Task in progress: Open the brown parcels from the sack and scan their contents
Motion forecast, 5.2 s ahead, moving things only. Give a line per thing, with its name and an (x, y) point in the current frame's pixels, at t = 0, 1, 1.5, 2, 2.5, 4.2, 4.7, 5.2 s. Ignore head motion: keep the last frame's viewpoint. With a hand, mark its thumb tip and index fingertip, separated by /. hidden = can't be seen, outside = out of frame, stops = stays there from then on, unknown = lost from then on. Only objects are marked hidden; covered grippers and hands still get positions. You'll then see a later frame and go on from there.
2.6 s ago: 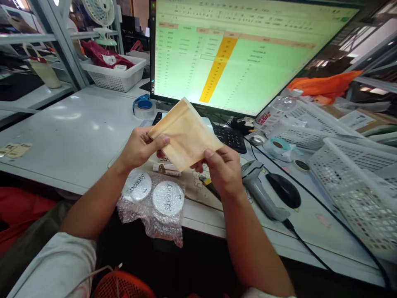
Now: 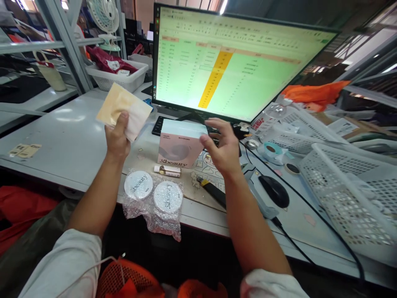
pink and pale blue beauty box: (181, 143) (181, 143) (180, 145) (191, 185) (191, 197) (179, 191) hidden hidden
gray barcode scanner: (259, 193) (259, 193) (246, 180) (287, 178) (326, 182) (249, 191) stops
right hand: (199, 137)/(203, 124) (202, 154)/(213, 128) (243, 187)/(255, 177) (269, 185)/(270, 190) (295, 181)/(298, 193) (242, 254)/(236, 204) (225, 205)/(222, 183) (171, 189)/(180, 184)

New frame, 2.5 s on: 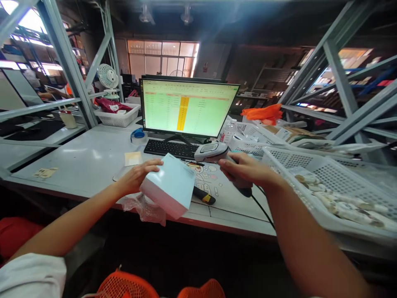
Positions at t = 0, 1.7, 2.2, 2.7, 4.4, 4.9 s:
pink and pale blue beauty box: (169, 185) (159, 181) hidden hidden hidden hidden
gray barcode scanner: (220, 156) (217, 184) (217, 184) (217, 184) (217, 184) (213, 179)
round white beauty jar: (156, 195) (156, 195) (156, 195) (155, 194) (161, 174) (170, 181)
left hand: (154, 181)/(159, 172) (141, 200)/(141, 184) unknown
right hand: (215, 161)/(226, 171) (197, 209)/(197, 185) (192, 188)/(193, 178) (159, 189)/(167, 186) unknown

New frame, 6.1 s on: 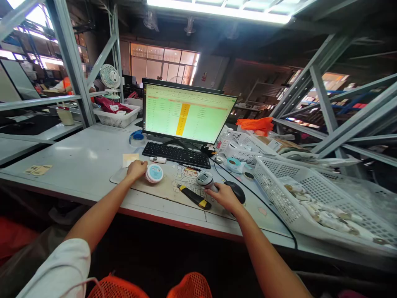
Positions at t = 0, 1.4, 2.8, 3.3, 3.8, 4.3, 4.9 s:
round white beauty jar: (154, 173) (154, 173) (154, 173) (154, 173) (154, 173) (154, 173) (162, 187)
small white bottle: (158, 160) (180, 170) (164, 163) stops
left hand: (147, 161)/(146, 170) (174, 169)/(180, 169) (189, 167)/(189, 162) (197, 166)/(194, 160) (201, 169)/(200, 160) (203, 160)/(204, 155) (167, 197)/(165, 179)
right hand: (206, 189)/(209, 191) (206, 188)/(206, 187) (231, 189)/(230, 182) (233, 190)/(231, 182) (233, 190)/(231, 182) (232, 191)/(230, 183) (229, 189)/(229, 182)

